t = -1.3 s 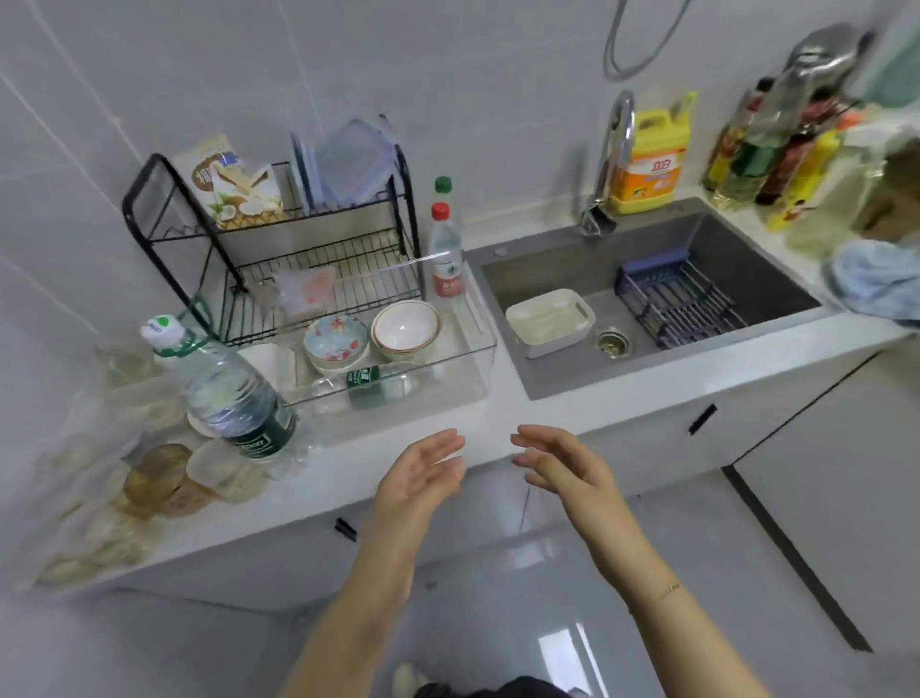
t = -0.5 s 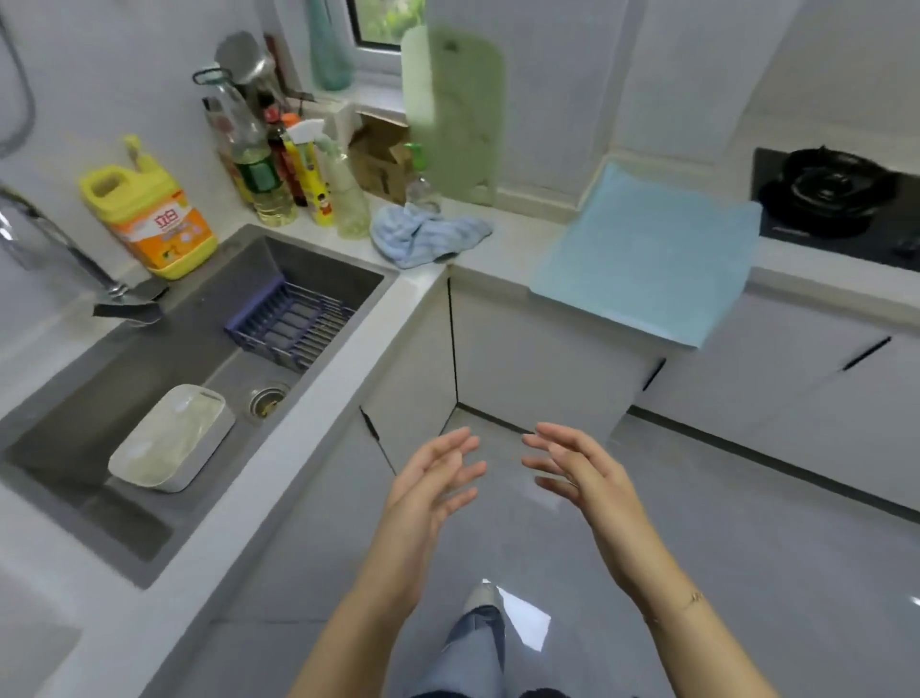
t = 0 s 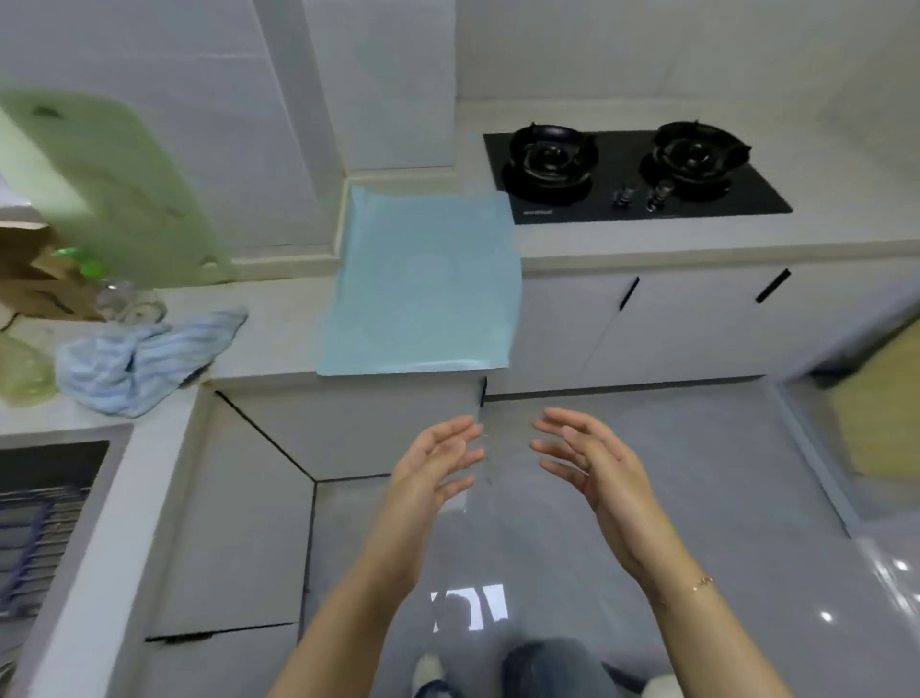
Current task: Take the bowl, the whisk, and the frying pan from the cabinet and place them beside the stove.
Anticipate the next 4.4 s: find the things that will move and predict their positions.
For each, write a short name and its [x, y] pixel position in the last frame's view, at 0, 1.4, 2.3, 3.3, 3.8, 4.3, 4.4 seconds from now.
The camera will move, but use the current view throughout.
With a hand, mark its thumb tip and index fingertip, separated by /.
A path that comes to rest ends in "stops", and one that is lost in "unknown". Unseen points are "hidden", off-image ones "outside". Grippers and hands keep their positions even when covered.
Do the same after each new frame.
white stove cabinet door: [561, 331] [561, 331] [538, 338] [507, 373] [507, 379] [527, 352] [525, 352]
left hand: [461, 442]/[474, 423] [678, 251]/[682, 245] [647, 298]/[633, 285] [602, 409]/[603, 396] [586, 419]/[586, 406] [651, 321]/[650, 322] [652, 312]/[648, 314]
right hand: [567, 432]/[547, 419] [720, 236]/[710, 226] [683, 260]/[666, 236] [589, 333]/[575, 347] [579, 352]/[563, 359] [648, 293]/[635, 297] [655, 286]/[640, 286]

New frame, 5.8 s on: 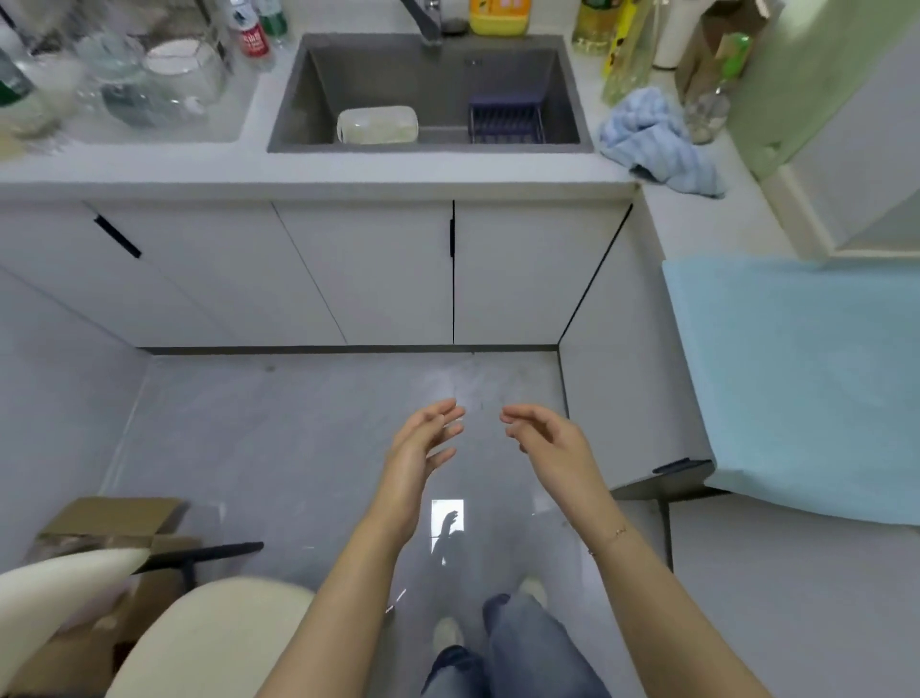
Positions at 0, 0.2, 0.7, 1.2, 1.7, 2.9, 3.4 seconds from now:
white sink cabinet door: [381, 273] [381, 273] [381, 273] [376, 262] [356, 283] [281, 328] [281, 328]
left hand: [442, 417]/[458, 402] [432, 343]/[439, 331] [450, 228]/[446, 218] [459, 247]/[448, 229] [403, 329]/[398, 305] [318, 372]/[325, 365] [394, 350]/[396, 343]
right hand: [514, 423]/[500, 408] [487, 350]/[474, 338] [492, 204]/[488, 175] [492, 213]/[490, 179] [422, 246]/[400, 253] [327, 289]/[322, 294] [428, 315]/[426, 319]

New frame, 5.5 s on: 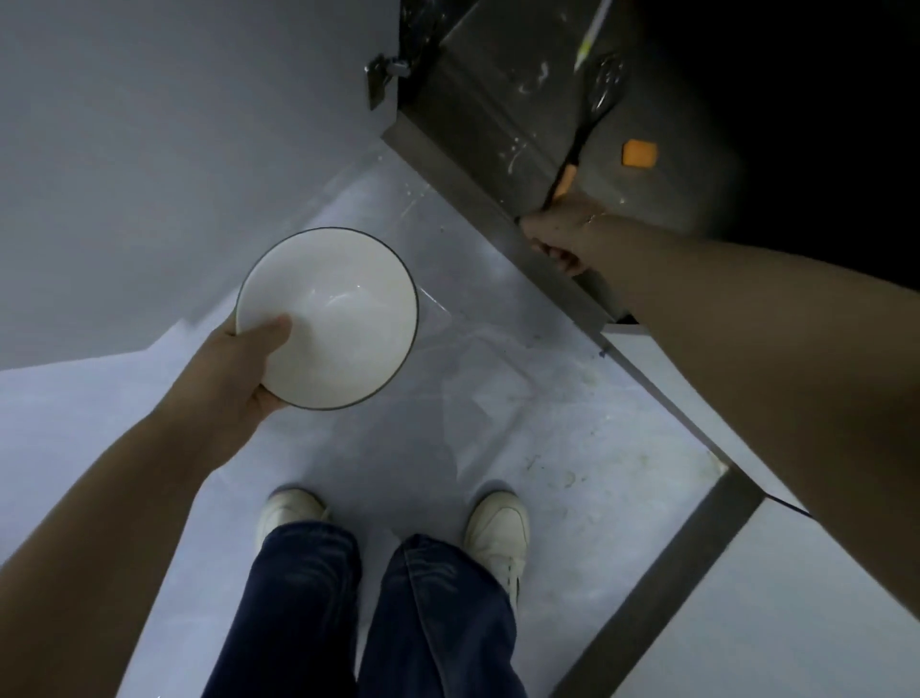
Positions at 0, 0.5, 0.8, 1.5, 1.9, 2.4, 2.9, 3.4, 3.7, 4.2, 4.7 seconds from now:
white bowl with dark rim: [328, 318] [313, 531] hidden hidden hidden hidden hidden hidden hidden hidden hidden
whisk with orange handle: [578, 147] [669, 352] hidden hidden hidden hidden hidden hidden hidden hidden hidden
white sink cabinet door: [165, 158] [165, 158] [165, 158] outside outside hidden hidden hidden hidden hidden hidden
left hand: [290, 316]/[304, 290] [197, 652]/[242, 535] unknown
right hand: [525, 214]/[536, 212] [771, 479]/[706, 541] unknown

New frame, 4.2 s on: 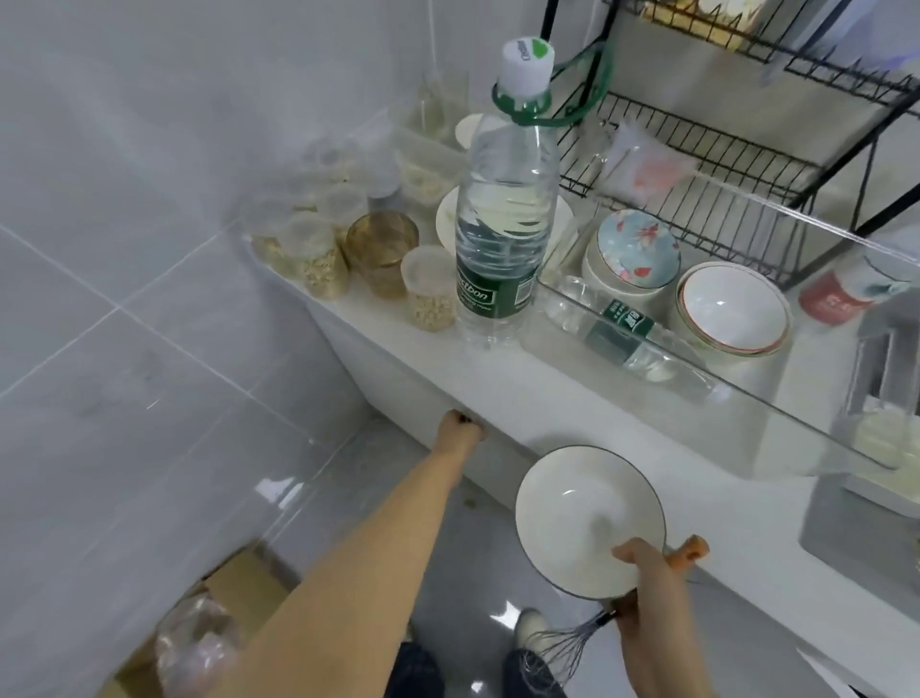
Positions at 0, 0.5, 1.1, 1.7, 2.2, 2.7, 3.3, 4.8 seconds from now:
white bowl with dark rim: [589, 521] [540, 508] [406, 502] [355, 503] [358, 513] [357, 520] [363, 514] [168, 499]
whisk with orange handle: [611, 612] [548, 598] [422, 582] [379, 566] [400, 526] [430, 483] [460, 470] [300, 511]
flat black frying pan: hidden hidden [434, 385] [434, 385] [434, 385] [434, 385] [433, 400] [221, 494]
white end cabinet door: [388, 381] [396, 392] [333, 395] [282, 390] [281, 455] [281, 455] [281, 455] [244, 385]
left hand: [476, 438]/[476, 425] [443, 478]/[460, 435] [296, 529]/[274, 522] [131, 486]/[122, 485] [332, 518]/[329, 500] [349, 541]/[335, 522] [356, 534]/[348, 514] [111, 486]/[91, 448]
right hand: [611, 550]/[658, 540] [560, 538]/[602, 518] [426, 519]/[441, 495] [370, 520]/[375, 507] [368, 489]/[376, 496] [421, 461]/[418, 465] [431, 454]/[438, 449] [262, 426]/[267, 478]

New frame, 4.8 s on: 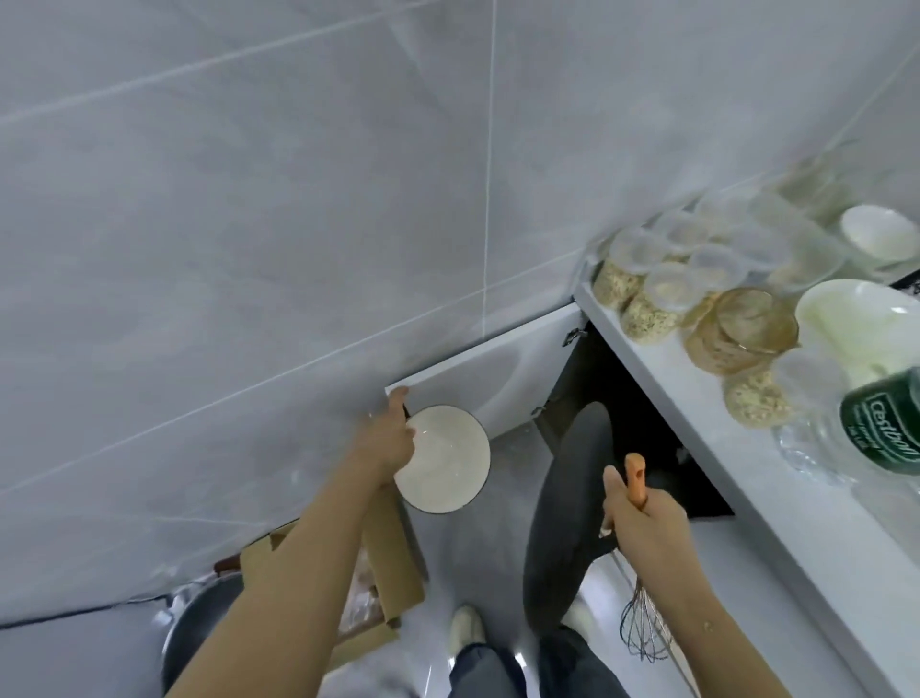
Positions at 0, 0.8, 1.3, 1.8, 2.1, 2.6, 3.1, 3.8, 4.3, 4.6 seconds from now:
white bowl with dark rim: [441, 459] [495, 572] [626, 590] [701, 594] [715, 611] outside outside hidden hidden hidden
whisk with orange handle: [640, 576] [731, 653] [868, 657] outside outside outside hidden hidden hidden hidden
flat black frying pan: [569, 518] [651, 574] [832, 691] outside outside outside hidden hidden hidden hidden
white end cabinet door: [496, 374] [530, 416] [593, 427] [618, 434] [609, 427] [609, 427] [609, 427] hidden hidden hidden
left hand: [410, 428]/[400, 387] [463, 532]/[480, 497] [588, 538]/[635, 510] [672, 544]/[705, 517] [689, 619]/[688, 555] outside/[700, 662] outside unknown
right hand: [608, 467]/[607, 523] [692, 527]/[691, 589] [839, 605]/[843, 694] outside outside outside unknown

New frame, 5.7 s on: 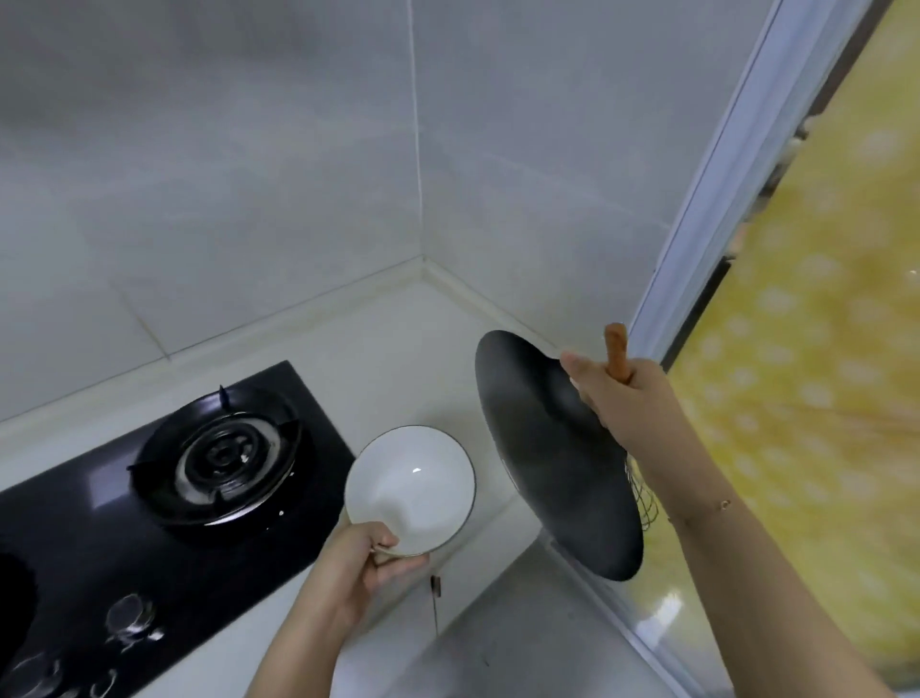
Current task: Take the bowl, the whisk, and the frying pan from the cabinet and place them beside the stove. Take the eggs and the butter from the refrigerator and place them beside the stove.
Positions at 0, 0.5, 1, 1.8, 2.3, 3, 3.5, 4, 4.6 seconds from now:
white bowl with dark rim: [410, 489] [368, 422] [368, 406] [383, 405] [366, 408] [369, 402] [369, 402] hidden hidden
whisk with orange handle: [628, 425] [477, 272] [469, 337] [457, 320] [441, 344] [422, 364] [450, 345] hidden hidden
flat black frying pan: [558, 453] [472, 326] [425, 336] [422, 340] [422, 340] [422, 340] [422, 340] hidden hidden
left hand: [392, 549]/[393, 496] [369, 460]/[358, 424] [392, 432]/[373, 425] [389, 421]/[365, 423] [368, 434]/[344, 429] [378, 419]/[363, 417] [416, 490]/[375, 494] unknown
right hand: [567, 353]/[610, 403] [453, 261]/[495, 283] [448, 389]/[466, 376] [450, 321]/[459, 334] [441, 357]/[441, 365] [436, 403]/[420, 391] [418, 417]/[401, 428] outside unknown

